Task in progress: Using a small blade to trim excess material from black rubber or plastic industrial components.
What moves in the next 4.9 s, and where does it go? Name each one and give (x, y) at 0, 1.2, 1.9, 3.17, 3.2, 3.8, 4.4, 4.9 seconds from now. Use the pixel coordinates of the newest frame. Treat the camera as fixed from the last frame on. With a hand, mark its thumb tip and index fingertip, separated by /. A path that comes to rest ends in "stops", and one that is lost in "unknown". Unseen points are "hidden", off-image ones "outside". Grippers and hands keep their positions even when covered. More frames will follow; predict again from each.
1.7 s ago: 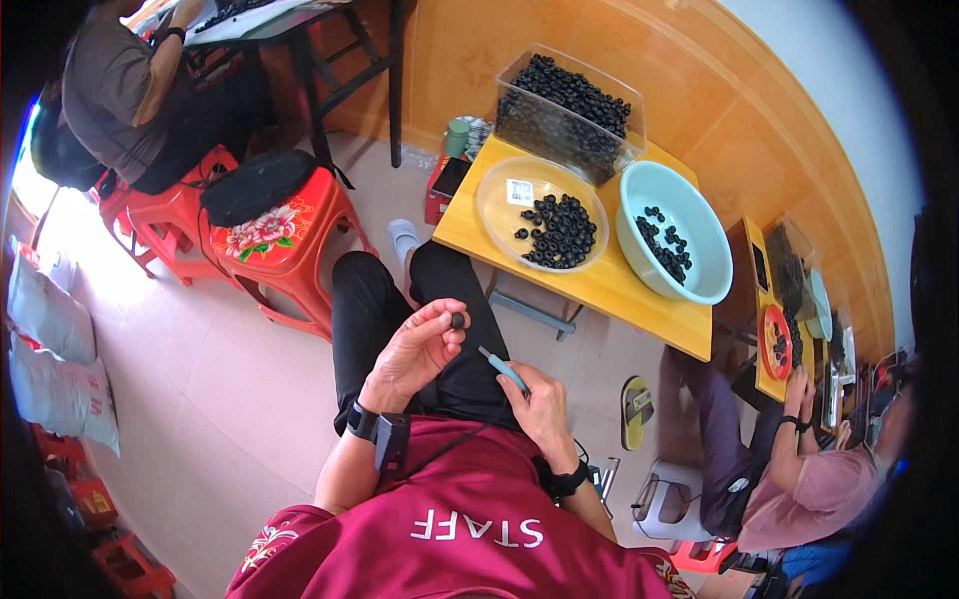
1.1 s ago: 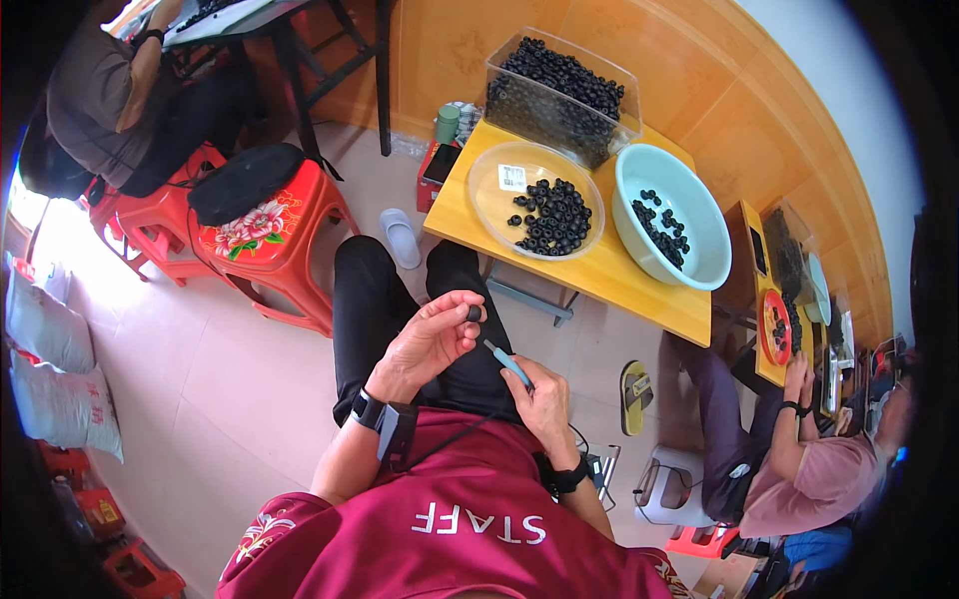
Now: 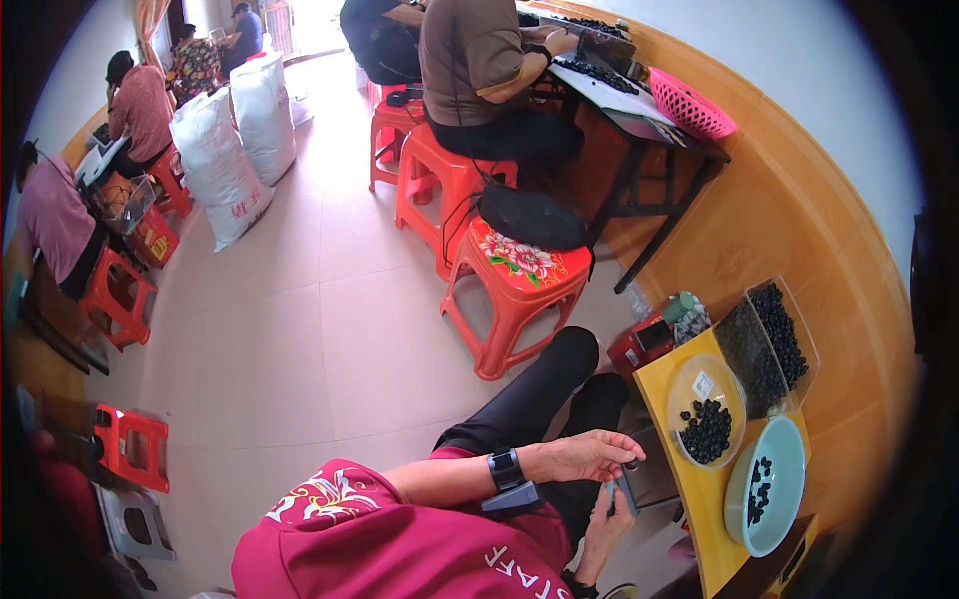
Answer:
small knife with light blue handle: (610, 493) (612, 492) (610, 490) (633, 480) (632, 480) (656, 487) (644, 473) (646, 425)
small black rubber ring: (631, 463) (630, 461) (647, 457) (632, 456) (631, 456) (658, 432) (658, 393) (640, 407)
left hand: (635, 451)/(642, 456) (632, 452)/(638, 458) (650, 447)/(657, 453) (628, 447)/(635, 444) (628, 448)/(635, 445) (650, 422)/(654, 423) (653, 386)/(656, 383) (635, 412)/(635, 403)
right hand: (606, 490)/(609, 488) (606, 488)/(611, 484) (604, 496)/(608, 494) (626, 488)/(639, 479) (625, 488)/(638, 479) (646, 489)/(656, 481) (633, 474)/(636, 465) (623, 425)/(636, 410)

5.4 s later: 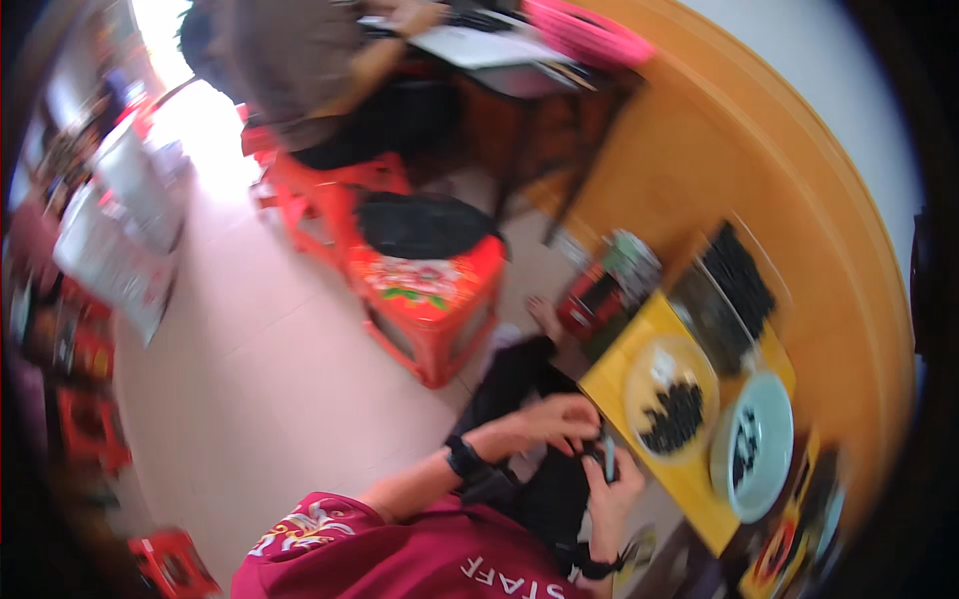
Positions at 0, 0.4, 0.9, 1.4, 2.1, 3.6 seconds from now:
small knife with light blue handle: (608, 455) (689, 490) (741, 486) (686, 501) (661, 497) (641, 492)
small black rubber ring: (590, 445) (683, 480) hidden hidden hidden hidden
left hand: (594, 432)/(596, 427) (598, 396)/(596, 396) (661, 376)/(654, 375) (681, 372)/(679, 367) (709, 352)/(709, 349) (642, 407)/(648, 395)
right hand: (586, 461)/(603, 448) (680, 484)/(687, 480) (736, 480)/(745, 474) (676, 496)/(679, 490) (649, 496)/(652, 489) (632, 492)/(635, 488)

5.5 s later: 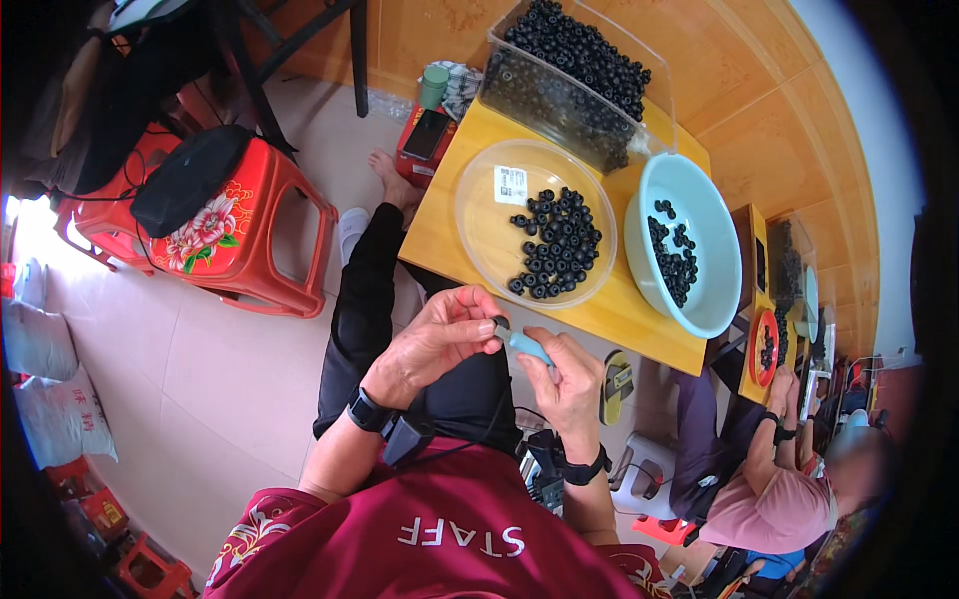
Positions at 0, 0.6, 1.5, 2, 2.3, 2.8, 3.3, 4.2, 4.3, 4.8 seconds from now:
small knife with light blue handle: (526, 346) (541, 338) (692, 305) (670, 304) (588, 329) (550, 324) (545, 320) (520, 332) stops
small black rubber ring: (501, 323) (515, 339) (672, 302) hidden hidden hidden hidden hidden hidden hidden
small black rubber ring: hidden hidden hidden hidden (528, 264) (497, 305) (509, 281) (494, 301) (496, 303) (498, 311)
left hand: (488, 330)/(492, 316) (507, 336)/(504, 321) (517, 258)/(517, 248) (517, 248)/(530, 239) (523, 281)/(526, 260) (483, 305)/(502, 283) (501, 278)/(514, 266) (478, 295)/(490, 284) (481, 296)/(491, 286) (483, 303)/(489, 295)
right hand: (525, 351)/(533, 335) (510, 353)/(518, 328) (666, 311)/(673, 296) (652, 308)/(660, 298) (574, 339)/(581, 322) (545, 338)/(544, 323) (543, 336)/(541, 323) (514, 339)/(521, 324) (517, 340)/(525, 323) (520, 346)/(529, 329)

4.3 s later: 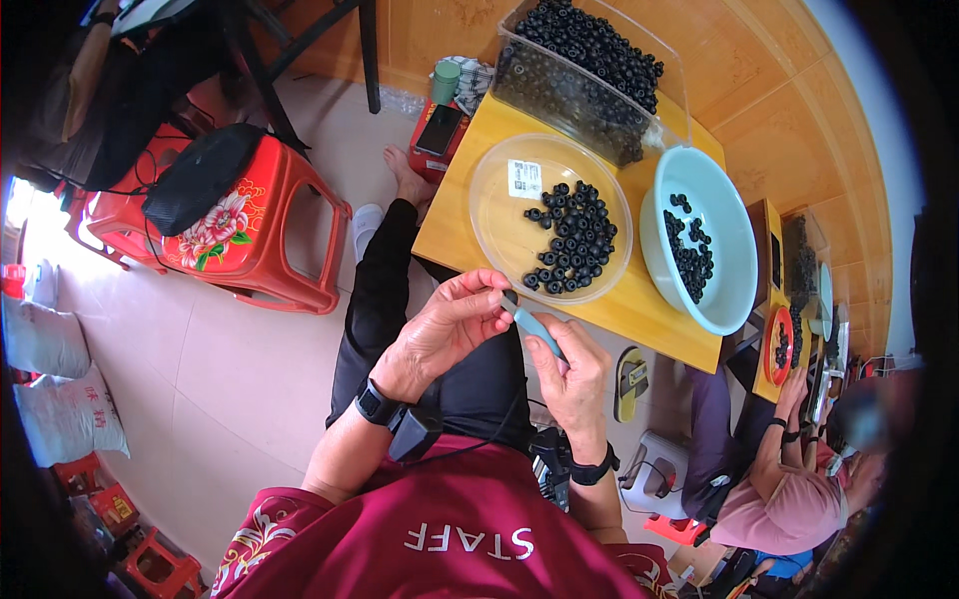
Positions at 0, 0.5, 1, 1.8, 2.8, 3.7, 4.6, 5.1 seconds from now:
small knife with light blue handle: (533, 328) (538, 331) (594, 335) (710, 269) (437, 384) (445, 398) (456, 391) (469, 397)
small black rubber ring: (509, 298) (512, 307) (520, 346) (688, 263) hidden hidden hidden hidden
left hand: (494, 292)/(504, 282) (496, 299)/(502, 290) (511, 342)/(512, 329) (510, 318)/(518, 319) (541, 350)/(545, 344) (523, 342)/(533, 330) (504, 229)/(497, 232) (503, 235)/(496, 227)
right hand: (530, 336)/(538, 319) (534, 342)/(543, 325) (575, 345)/(587, 319) (685, 273)/(687, 263) (447, 405)/(425, 374) (464, 403)/(441, 390) (418, 399)/(443, 346) (416, 408)/(440, 354)

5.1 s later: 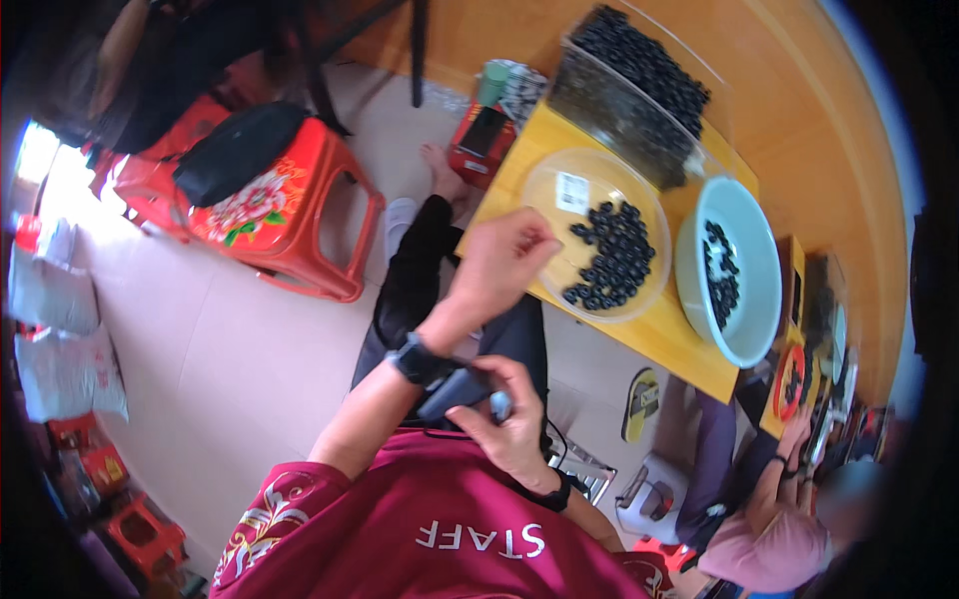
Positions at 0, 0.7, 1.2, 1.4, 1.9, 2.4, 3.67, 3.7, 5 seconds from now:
small knife with light blue handle: (501, 404) (601, 394) (584, 386) (581, 386) (591, 359) (565, 359) (558, 378) (557, 380) (637, 352)
small black rubber ring: hidden hidden hidden (585, 270) (558, 327) (547, 335) (530, 357) (530, 357) hidden
left hand: (552, 248)/(546, 239) (579, 273)/(580, 265) (577, 270)/(581, 258) (579, 273)/(587, 259) (549, 328)/(560, 312) (537, 333)/(544, 319) (544, 368)/(542, 350) (543, 370)/(543, 351) (560, 271)/(560, 266)
right hand: (446, 410)/(476, 358) (582, 379)/(582, 370) (572, 376)/(576, 367) (568, 377)/(575, 365) (590, 373)/(589, 346) (565, 371)/(571, 346) (538, 383)/(553, 356) (537, 386)/(551, 361) (625, 354)/(633, 345)

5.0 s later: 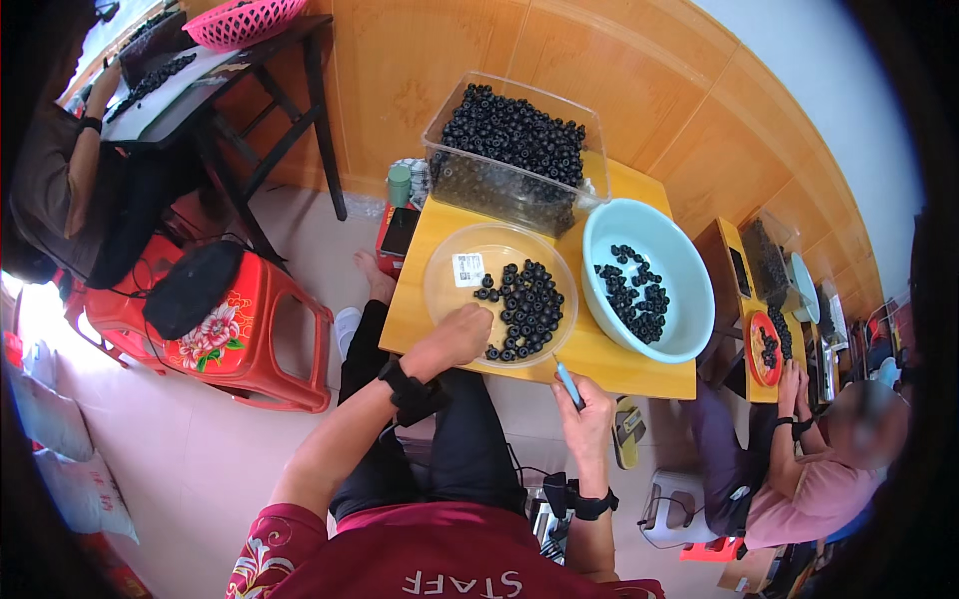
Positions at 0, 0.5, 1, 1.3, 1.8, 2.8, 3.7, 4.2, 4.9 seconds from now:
small knife with light blue handle: (569, 385) (527, 390) (489, 408) (508, 405) (538, 398) (572, 388) (598, 372) (518, 403) (498, 406)
small black rubber ring: hidden (468, 365) (466, 387) (468, 391) (471, 407) (544, 394) hidden hidden hidden
left hand: (482, 337)/(481, 332) (463, 367)/(474, 353) (451, 385)/(463, 374) (456, 385)/(463, 380) (462, 404)/(465, 397) (485, 378)/(483, 367) (492, 343)/(497, 334) (464, 378)/(469, 366) (459, 387)/(468, 375)
right hand: (558, 390)/(564, 380) (527, 397)/(526, 379) (490, 420)/(491, 395) unknown

